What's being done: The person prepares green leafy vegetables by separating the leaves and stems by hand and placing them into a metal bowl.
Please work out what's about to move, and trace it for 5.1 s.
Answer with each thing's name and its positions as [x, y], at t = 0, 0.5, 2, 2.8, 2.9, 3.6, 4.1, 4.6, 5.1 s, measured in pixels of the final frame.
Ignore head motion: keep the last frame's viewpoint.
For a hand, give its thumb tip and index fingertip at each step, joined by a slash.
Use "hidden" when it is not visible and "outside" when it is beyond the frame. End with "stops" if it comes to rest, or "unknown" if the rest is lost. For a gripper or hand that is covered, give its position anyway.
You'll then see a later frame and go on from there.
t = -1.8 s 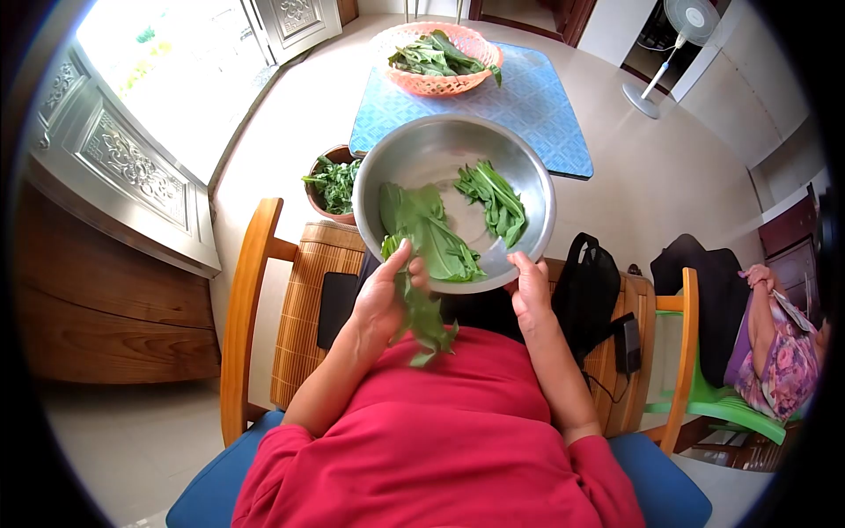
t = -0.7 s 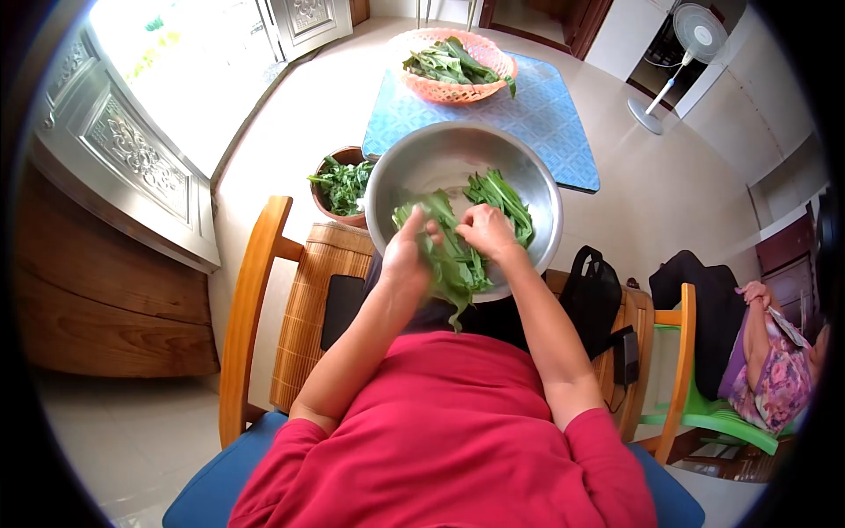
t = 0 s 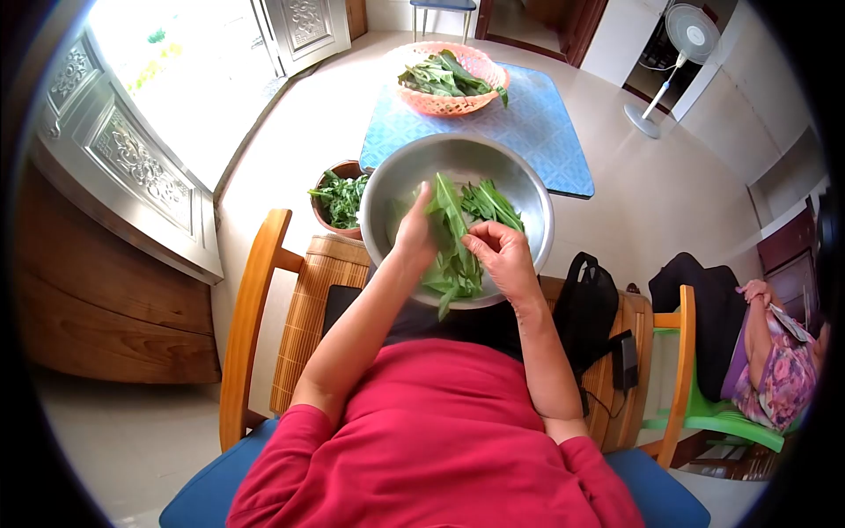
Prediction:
bunch of green leaves: [450, 253] [441, 259] [435, 260] [437, 261] [437, 262] [440, 265] stops
narrow green leaf: [454, 222] [446, 252] hidden hidden hidden hidden hidden hidden hidden
left hand: [424, 187]/[446, 193] [425, 208]/[432, 207] [436, 223]/[435, 218] [444, 231]/[441, 224] [445, 233]/[442, 226] [446, 236]/[446, 227] [444, 235]/[444, 229] stops
right hand: [467, 239]/[467, 239] [463, 251]/[465, 249] [451, 240]/[451, 235] [462, 228]/[459, 225] [461, 230]/[459, 228] [459, 231]/[451, 225] [456, 236]/[454, 227] [456, 238]/[451, 241] [461, 231]/[456, 233]

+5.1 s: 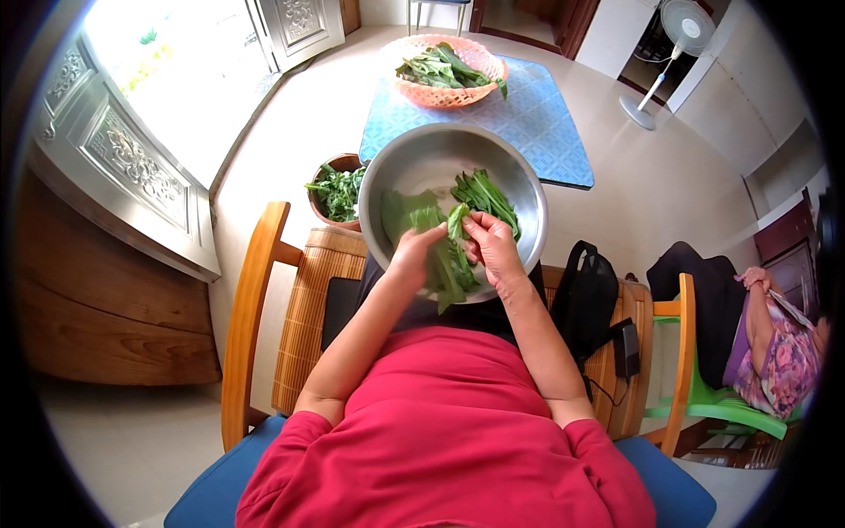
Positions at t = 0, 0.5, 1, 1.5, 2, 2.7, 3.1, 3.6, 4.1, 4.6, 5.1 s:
small green leaf: [457, 226] [448, 241] hidden hidden hidden hidden hidden hidden hidden hidden hidden
thin-stemmed green leaf: hidden hidden [465, 258] [462, 236] [449, 236] [449, 241] hidden hidden hidden hidden hidden
small dark green leaf: hidden hidden hidden hidden hidden hidden [461, 254] [470, 228] [451, 236] [449, 237] [444, 240]
left hand: [442, 225]/[445, 223] [437, 216]/[446, 218] [424, 212]/[436, 217] [428, 213]/[436, 217] [441, 218]/[447, 223] [439, 220]/[445, 221] [403, 210]/[415, 208] [423, 214]/[435, 216] [433, 215]/[445, 222] stops
right hand: [463, 218]/[459, 220] [446, 220]/[447, 222] [466, 242]/[472, 241] [466, 231]/[467, 231] [454, 227]/[451, 230] [454, 227]/[458, 228] [462, 245]/[467, 242] [470, 223]/[468, 225] [454, 227]/[449, 230] [453, 226]/[455, 223] [448, 231]/[448, 227]

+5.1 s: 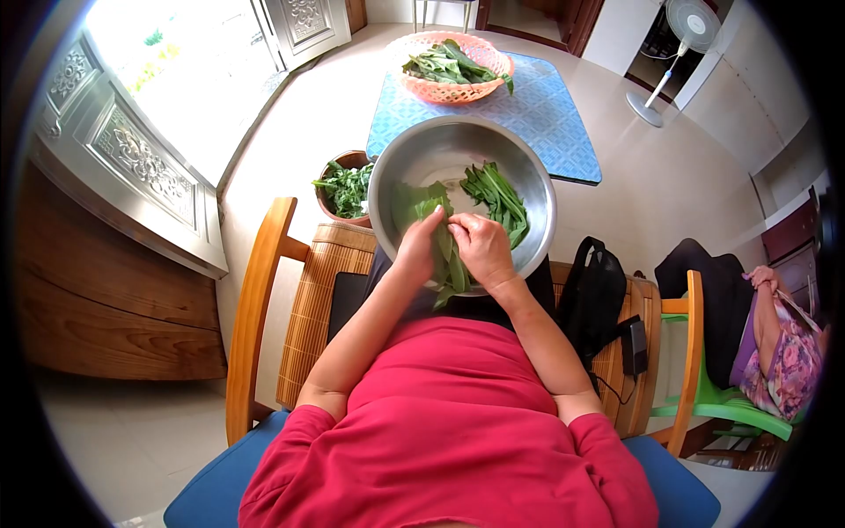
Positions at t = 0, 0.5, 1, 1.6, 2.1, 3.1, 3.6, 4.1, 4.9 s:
bunch of green leaves: [445, 251] [447, 251] [450, 250] [441, 243] [393, 238] [413, 239] [424, 246] stops
broad green leaf: [409, 204] [409, 204] [409, 204] [409, 204] [409, 204] [460, 218] [433, 246] stops
left hand: [437, 207]/[449, 212] [443, 211]/[452, 215] [447, 213]/[454, 213] [429, 204]/[439, 204] [364, 189]/[375, 197] [390, 189]/[404, 190] [409, 199]/[411, 196] [413, 204]/[413, 200] [412, 206]/[414, 201]
right hand: [454, 224]/[454, 221] [459, 215]/[456, 213] [459, 217]/[457, 206] [470, 212]/[470, 197] [450, 235]/[459, 230] [477, 205]/[471, 204] [447, 235]/[444, 235] [447, 239]/[444, 238] outside

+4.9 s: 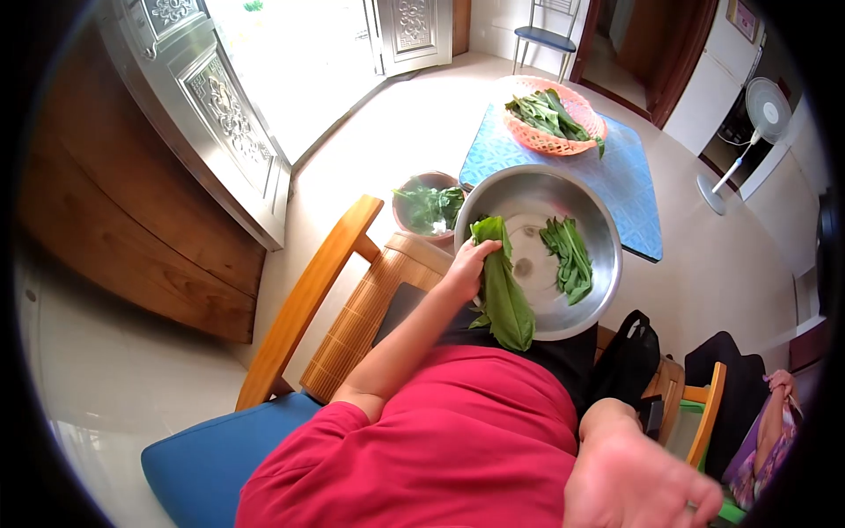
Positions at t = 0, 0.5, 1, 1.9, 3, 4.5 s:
bunch of green leaves: [500, 282] [504, 284] [510, 284] hidden [510, 287] [483, 280]
broad green leaf: [504, 286] [507, 288] [514, 288] hidden [513, 292] [483, 283]

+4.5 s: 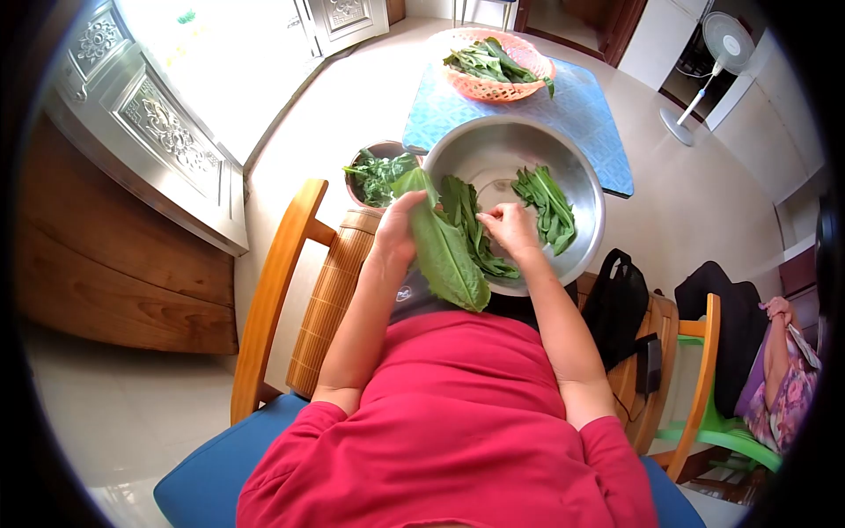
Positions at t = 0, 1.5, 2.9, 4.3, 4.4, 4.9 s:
bunch of green leaves: [440, 243] [464, 244] [450, 245] stops
broad green leaf: [441, 246] [467, 250] [450, 249] stops
slender green leaf: [481, 238] [459, 215] hidden hidden hidden hidden
small pointed green leaf: hidden hidden [487, 201] [457, 212] [457, 212] [459, 222]
left hand: [421, 193]/[433, 192] [434, 186]/[455, 181] [441, 193]/[450, 193] [435, 188]/[450, 188] [436, 187]/[451, 188] [450, 196]/[453, 192]
right hand: [480, 218]/[487, 220] [474, 232]/[484, 232] [491, 199]/[494, 199] [466, 218]/[468, 214] [465, 219]/[467, 215] [462, 223]/[465, 219]

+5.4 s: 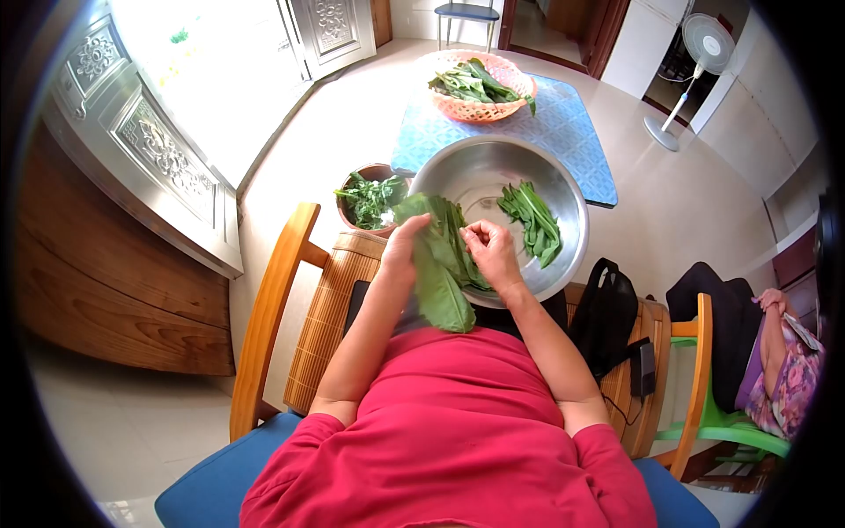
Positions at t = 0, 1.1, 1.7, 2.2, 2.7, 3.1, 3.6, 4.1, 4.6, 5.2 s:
long narrow green leaf: [466, 248] [456, 216] [448, 234] [441, 243] hidden hidden hidden hidden hidden hidden
small pale green leaf: hidden hidden hidden hidden hidden hidden [469, 240] [469, 229] [467, 220] [458, 232]
right hand: [463, 233]/[465, 236] [468, 231]/[471, 229] [457, 246]/[457, 243] [451, 259]/[451, 256] [473, 238]/[474, 237] [470, 240]/[478, 236] [469, 239]/[478, 231] [473, 234]/[478, 233] [474, 233]/[478, 232] [467, 250]/[469, 245]

